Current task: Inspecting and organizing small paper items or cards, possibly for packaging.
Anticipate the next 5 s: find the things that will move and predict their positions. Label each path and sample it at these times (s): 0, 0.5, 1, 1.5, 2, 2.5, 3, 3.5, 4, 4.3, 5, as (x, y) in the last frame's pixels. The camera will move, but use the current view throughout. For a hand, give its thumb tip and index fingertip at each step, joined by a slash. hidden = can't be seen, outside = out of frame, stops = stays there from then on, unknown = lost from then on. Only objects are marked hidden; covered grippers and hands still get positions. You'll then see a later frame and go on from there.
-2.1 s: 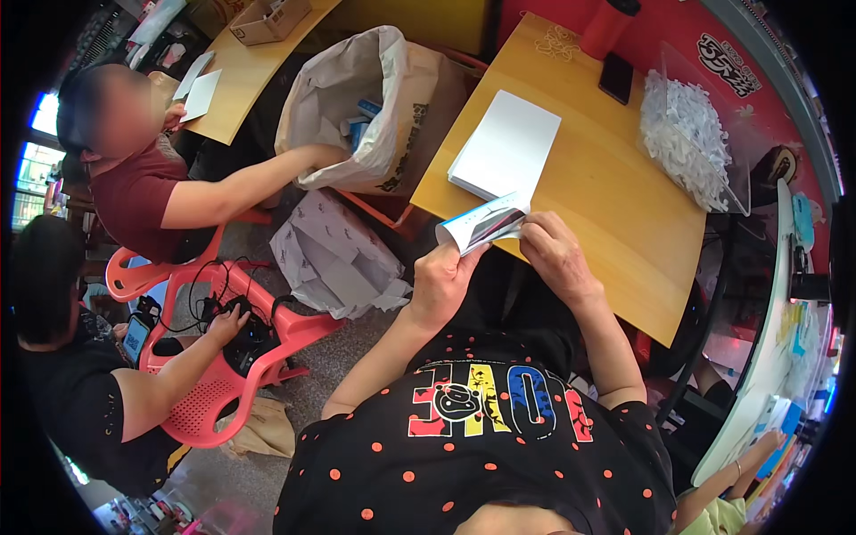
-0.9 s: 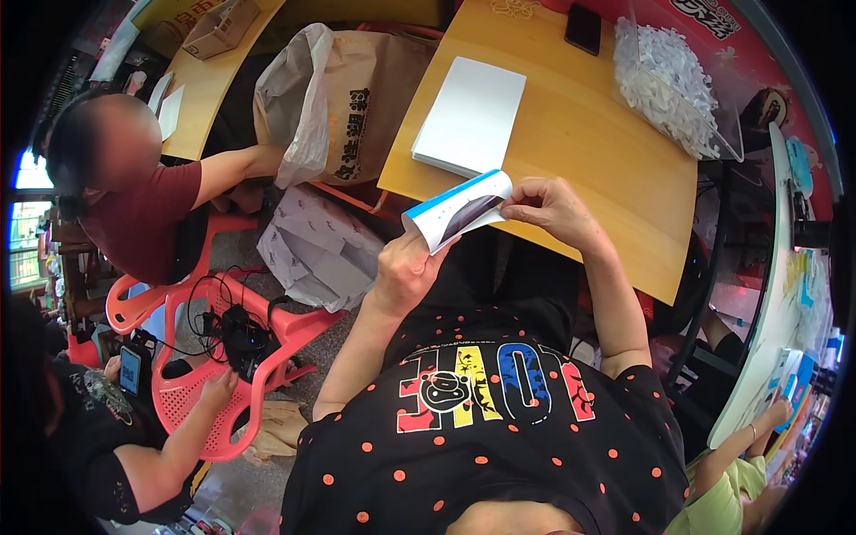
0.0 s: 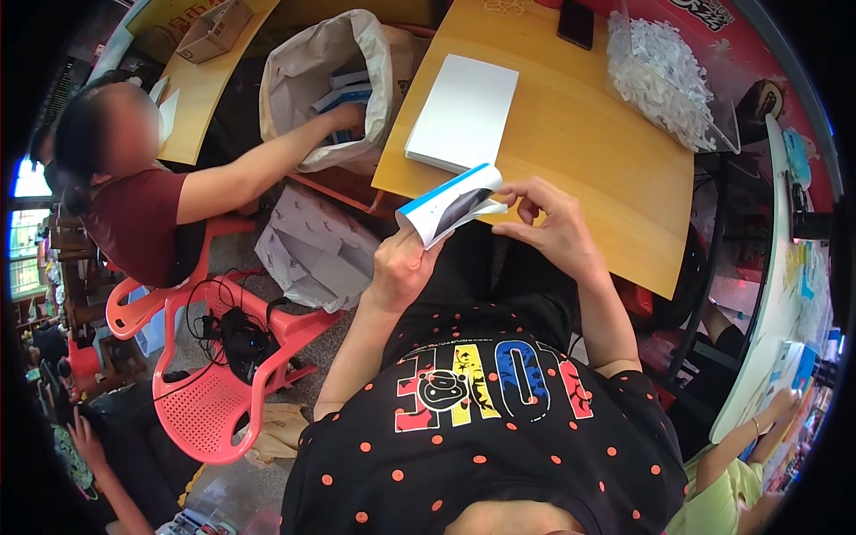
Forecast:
printed paper umbrella sleeve: (451, 205) (440, 200) (422, 190) (432, 183) (436, 188) (447, 193) (452, 200) (317, 128) hidden hidden hidden
printed paper umbrella sleeve: (463, 111) (463, 111) (463, 111) (463, 111) (463, 111) (463, 111) (463, 111) (463, 111) (463, 109) (458, 119) (460, 216)
white adhesive backing strip: (492, 209) (469, 285) (635, 76) hidden hidden hidden hidden hidden hidden hidden hidden
left hand: (446, 230)/(442, 216) (434, 228)/(434, 216) (395, 203)/(408, 194) (409, 193)/(420, 184) (417, 199)/(427, 192) (448, 205)/(441, 193) (417, 209)/(425, 217) (296, 170)/(310, 168) (367, 207)/(371, 198) (384, 204)/(394, 197) (429, 233)/(449, 214)
right hand: (504, 218)/(509, 209) (537, 271)/(541, 263) (632, 94)/(629, 91) (489, 179)/(490, 177) (481, 184)/(479, 176) (468, 197)/(464, 187) (487, 206)/(488, 220) (522, 174)/(502, 182) (495, 171)/(492, 152) (496, 171)/(492, 162) (522, 202)/(513, 204)

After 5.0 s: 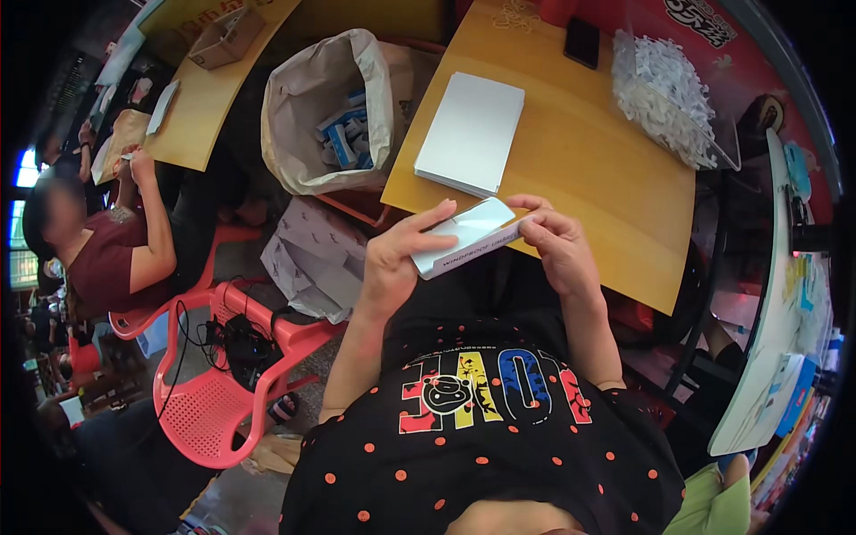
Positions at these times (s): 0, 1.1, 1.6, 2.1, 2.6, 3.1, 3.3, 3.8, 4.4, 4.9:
printed paper umbrella sleeve: (464, 237) (470, 228) (466, 227) (466, 228) (467, 228) (462, 216) (456, 215) stops
left hand: (434, 253)/(454, 235) (436, 252)/(454, 233) (446, 249)/(450, 238) (444, 243)/(455, 234) (448, 243)/(458, 235) (443, 235)/(454, 226) (442, 237)/(450, 225) (448, 237)/(450, 226) (447, 238)/(448, 223) (447, 244)/(447, 229)
right hand: (524, 224)/(516, 225) (512, 225)/(519, 226) (509, 225)/(509, 219) (511, 223)/(513, 219) (501, 230)/(497, 222) (510, 221)/(514, 207) (514, 226)/(515, 216) (504, 226)/(505, 221) (502, 224)/(504, 221) (515, 212)/(514, 212)

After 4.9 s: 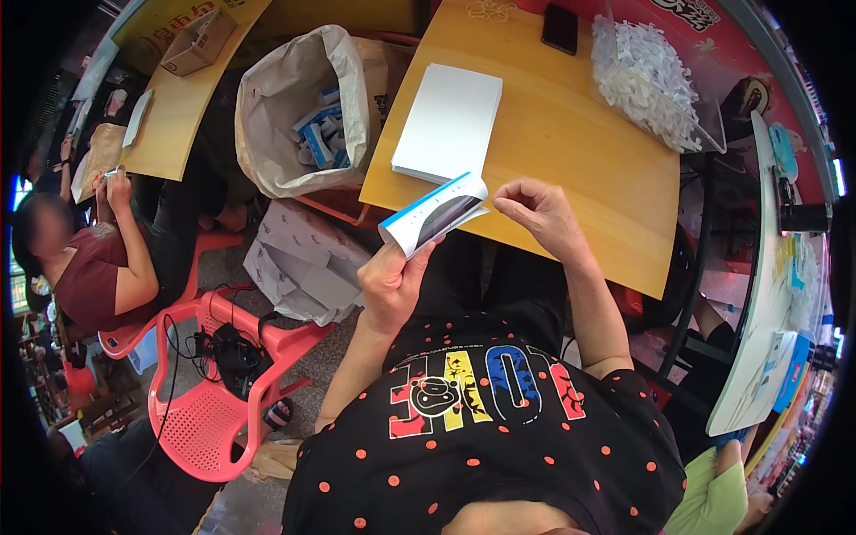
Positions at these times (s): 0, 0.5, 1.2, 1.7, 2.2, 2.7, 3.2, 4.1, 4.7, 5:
printed paper umbrella sleeve: (433, 214) (433, 216) (434, 219) (436, 221) (439, 224) (450, 234) (437, 221) (441, 206) (460, 204) (463, 204)
white adhesive backing strip: hidden hidden hidden hidden (476, 227) (470, 287) (675, 31) hidden hidden hidden
left hand: (430, 242)/(428, 226) (427, 241)/(427, 226) (425, 243)/(425, 230) (433, 248)/(429, 235) (434, 253)/(428, 242) (442, 266)/(437, 250) (405, 235)/(416, 224) (408, 212)/(423, 206) (437, 216)/(444, 207) (451, 212)/(450, 203)
right hand: (497, 204)/(497, 204) (484, 218)/(487, 218) (492, 210)/(491, 209) (487, 217)/(485, 219) (490, 230)/(492, 236) (500, 309)/(501, 311) (701, 65)/(693, 65) (496, 202)/(499, 203) (474, 210)/(478, 196) (483, 208)/(481, 199)

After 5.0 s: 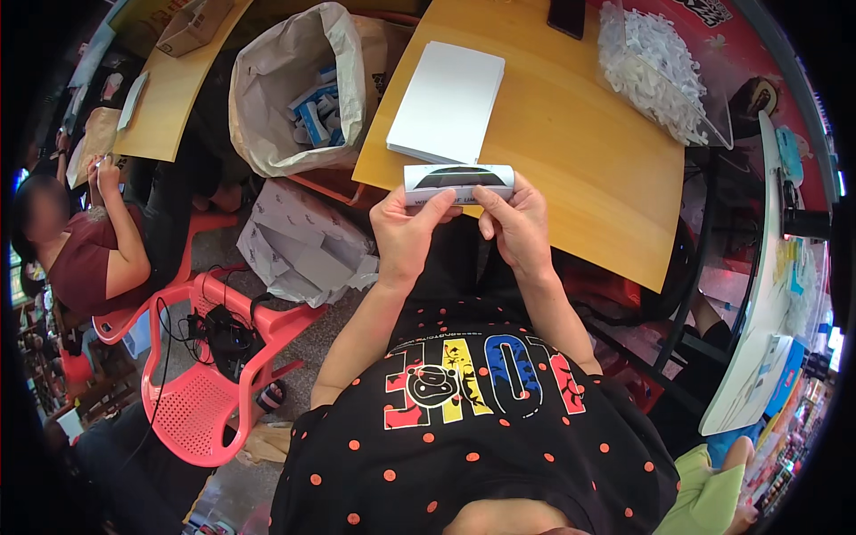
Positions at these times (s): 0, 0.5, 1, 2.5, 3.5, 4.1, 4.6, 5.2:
printed paper umbrella sleeve: (459, 185) (458, 191) (447, 224) hidden hidden hidden hidden hidden
printed paper umbrella sleeve: (447, 102) (447, 102) (447, 102) (407, 210) (457, 200) (453, 196) (454, 200) (460, 200)
left hand: (446, 192)/(446, 183) (419, 192)/(431, 196) (393, 223)/(400, 232) (372, 184)/(384, 165) (424, 231)/(438, 218) (430, 221)/(436, 204) (431, 226)/(437, 210) (430, 221)/(445, 207)
right hand: (480, 189)/(478, 180) (506, 187)/(496, 192) (497, 196)/(488, 207) (479, 242)/(473, 230) (510, 194)/(508, 191) stops

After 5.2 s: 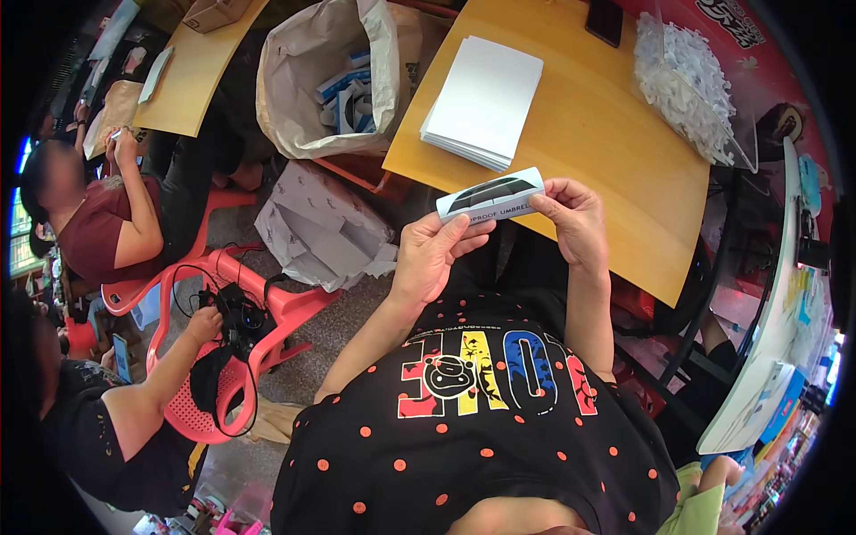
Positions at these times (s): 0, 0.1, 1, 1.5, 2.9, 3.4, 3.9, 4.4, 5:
printed paper umbrella sleeve: (491, 198) (490, 199) (485, 199) (479, 194) (463, 187) (467, 196) (465, 197) (469, 195) (466, 188)
left hand: (461, 216)/(476, 204) (460, 216)/(475, 204) (463, 210)/(476, 204) (468, 216)/(474, 199) (457, 214)/(458, 197) (463, 219)/(460, 205) (454, 224)/(454, 209) (456, 223)/(456, 207) (438, 201)/(451, 191)
right hand: (537, 197)/(536, 191) (535, 197)/(533, 189) (528, 201)/(527, 195) (532, 210)/(534, 203) (529, 188)/(531, 186) (519, 204)/(520, 206) (530, 209)/(528, 215) (512, 205)/(517, 197) (737, 63)/(735, 64)

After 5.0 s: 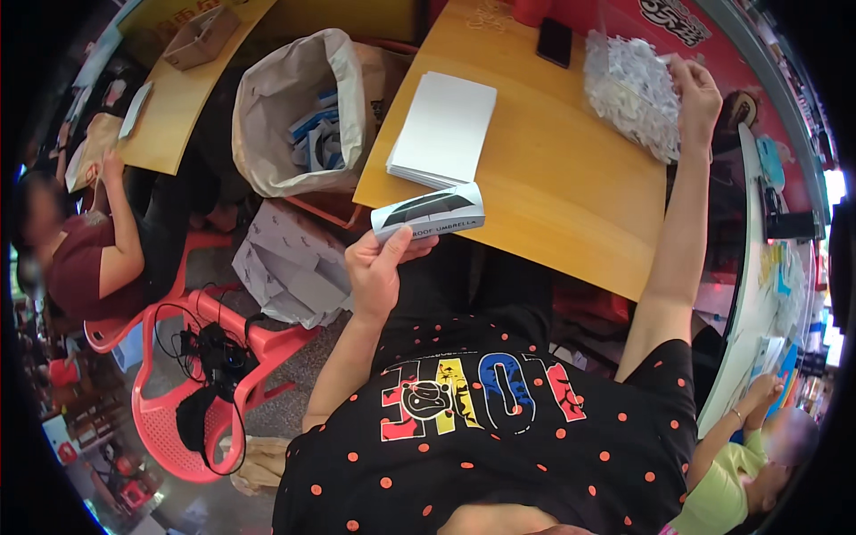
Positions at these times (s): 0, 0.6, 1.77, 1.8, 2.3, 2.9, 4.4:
printed paper umbrella sleeve: (428, 214) (423, 203) (443, 210) (444, 210) (428, 241) (297, 130) hidden
printed paper umbrella sleeve: (443, 127) (443, 127) (443, 127) (443, 127) (443, 127) (439, 130) (427, 238)
left hand: (403, 228)/(415, 219) (394, 208)/(409, 207) (426, 217)/(434, 211) (423, 217)/(434, 212) (388, 248)/(390, 254) (292, 192)/(299, 180) (398, 258)/(417, 251)
right hand: (675, 60)/(674, 62) (475, 203)/(480, 198) (465, 210)/(461, 206) (469, 210)/(462, 208) (465, 234)/(464, 245) (470, 177)/(477, 156) (470, 219)/(467, 221)

